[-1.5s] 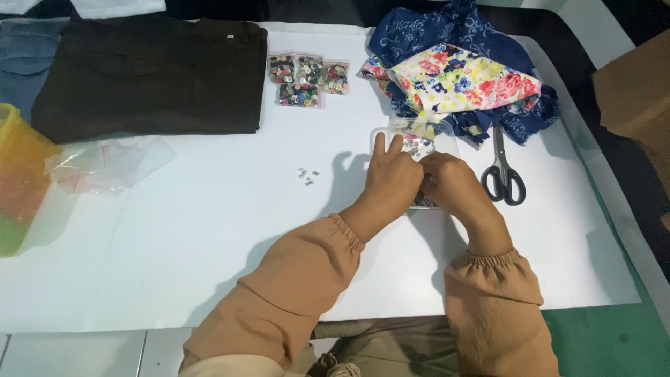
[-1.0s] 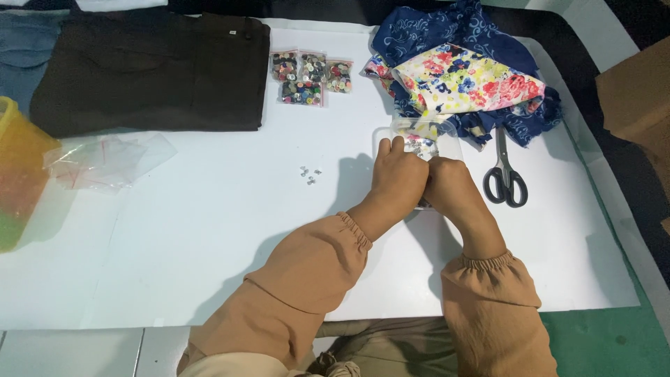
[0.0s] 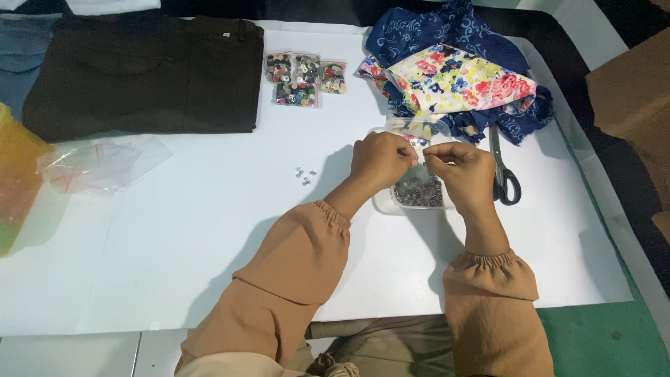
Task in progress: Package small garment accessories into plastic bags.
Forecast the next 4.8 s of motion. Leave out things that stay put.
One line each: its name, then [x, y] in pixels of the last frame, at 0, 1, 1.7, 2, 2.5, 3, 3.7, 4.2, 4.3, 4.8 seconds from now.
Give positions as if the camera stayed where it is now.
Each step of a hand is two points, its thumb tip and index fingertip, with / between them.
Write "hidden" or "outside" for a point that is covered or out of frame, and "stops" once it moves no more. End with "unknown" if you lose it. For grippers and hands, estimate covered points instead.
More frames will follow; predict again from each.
left hand: [410, 159]/[413, 163] [290, 177]/[293, 174] [293, 175]/[296, 172] [290, 164]/[294, 155] [389, 191]/[392, 184] [397, 180]/[399, 186] [400, 179]/[402, 186] [405, 168]/[407, 167] [399, 162]/[400, 157] [288, 194]/[287, 193]
right hand: [428, 160]/[430, 150] [315, 175]/[312, 166] [312, 175]/[310, 168] [353, 152]/[351, 139] [418, 170]/[408, 161] [418, 174]/[412, 174] [420, 171]/[417, 181] [417, 161]/[415, 156] [417, 155]/[414, 150] [319, 188]/[313, 185]

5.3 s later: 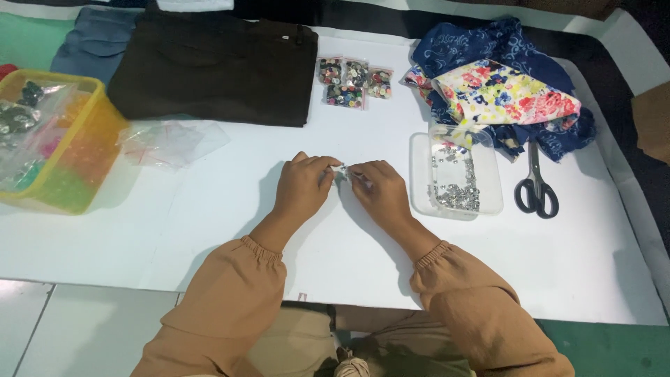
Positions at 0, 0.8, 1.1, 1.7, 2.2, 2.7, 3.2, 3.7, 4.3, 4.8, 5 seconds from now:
small clear zip bag with red seal: [199, 141] [199, 141] [188, 142] [196, 153] [254, 145] [313, 130] [327, 143] [332, 149] [324, 152] stops
left hand: [329, 174]/[336, 167] [159, 173]/[167, 146] [169, 170]/[174, 139] [165, 164]/[166, 142] [238, 145]/[233, 139] [308, 126]/[300, 128] [312, 139]/[316, 148] [337, 158]/[329, 123] [333, 155]/[324, 118] stops
right hand: [357, 178]/[353, 170] [204, 178]/[195, 169] [192, 164]/[189, 152] [204, 152]/[198, 147] [257, 146]/[253, 140] [320, 111]/[319, 98] [329, 138]/[325, 133] [336, 143]/[330, 135] [347, 144]/[346, 139] [357, 169]/[351, 163] [355, 167]/[350, 164]

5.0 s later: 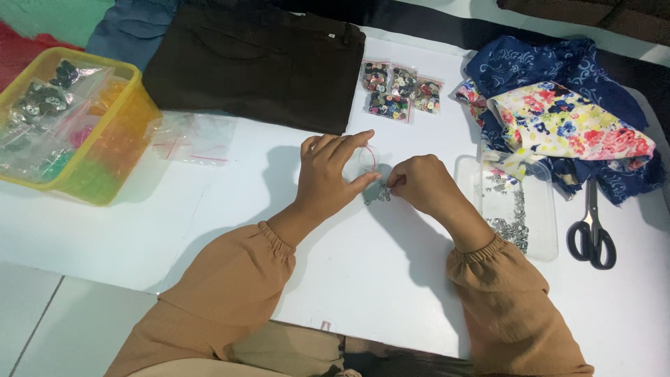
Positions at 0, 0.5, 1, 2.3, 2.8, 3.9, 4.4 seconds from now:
right hand: [397, 188]/[391, 183] [402, 186]/[399, 180] [393, 163]/[394, 154] [388, 182]/[377, 179] [389, 182]/[383, 180] [402, 179]/[395, 172] [401, 184]/[395, 178]

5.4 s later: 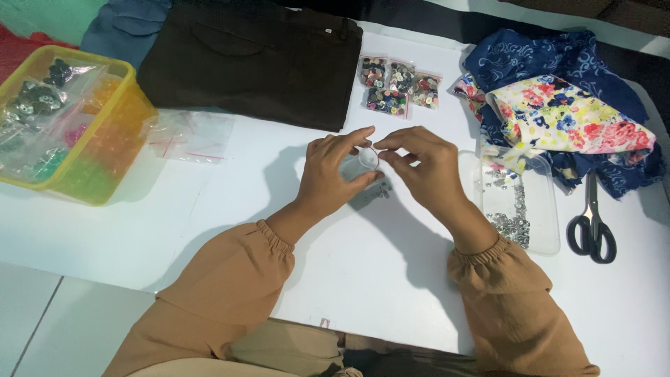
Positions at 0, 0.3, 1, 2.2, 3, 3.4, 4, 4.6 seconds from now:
right hand: [383, 151]/[377, 144] [395, 176]/[382, 166] [393, 184]/[386, 179] [388, 197]/[382, 185] [399, 160]/[398, 151] [389, 157]/[381, 149] [399, 194]/[393, 182] [401, 189]/[396, 186]

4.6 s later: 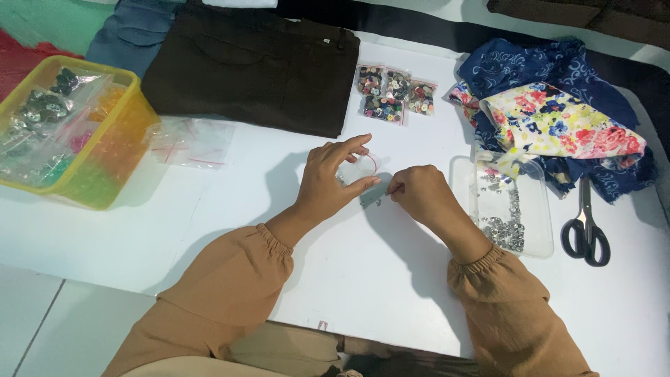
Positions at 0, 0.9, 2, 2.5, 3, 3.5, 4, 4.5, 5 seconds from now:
right hand: [398, 193]/[393, 190] [392, 162]/[387, 153] [383, 196]/[375, 192] [382, 165]/[376, 159] [385, 199]/[379, 191] [379, 199]/[375, 192] [373, 198]/[369, 193] [365, 202]/[363, 193] [368, 205]/[363, 202]

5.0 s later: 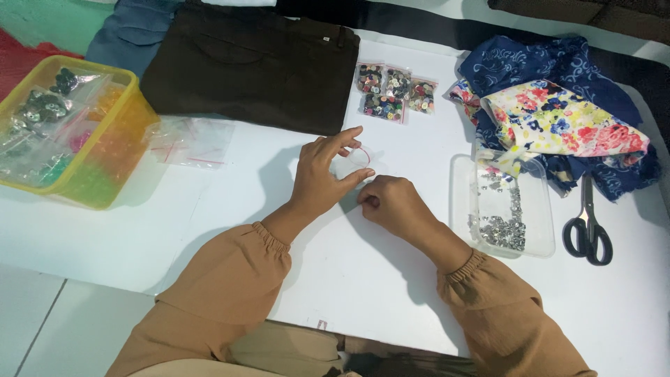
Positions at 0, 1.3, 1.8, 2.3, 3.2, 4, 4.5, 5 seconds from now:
small clear zip bag with red seal: [352, 162] [367, 161] [344, 159] [219, 170] [19, 128] [100, 137] [373, 189] [514, 218]
left hand: [370, 172]/[360, 129] [371, 167]/[375, 147] [348, 147]/[347, 146] [238, 192]/[230, 179] outside [6, 131]/outside [350, 193]/[355, 186] [494, 217]/[490, 227]
right hand: [367, 204]/[363, 201] [372, 165]/[377, 159] [351, 153]/[356, 140] [220, 148]/[227, 138] [39, 116]/[51, 127] [108, 131]/[98, 127] [389, 190]/[383, 180] [528, 219]/[512, 212]

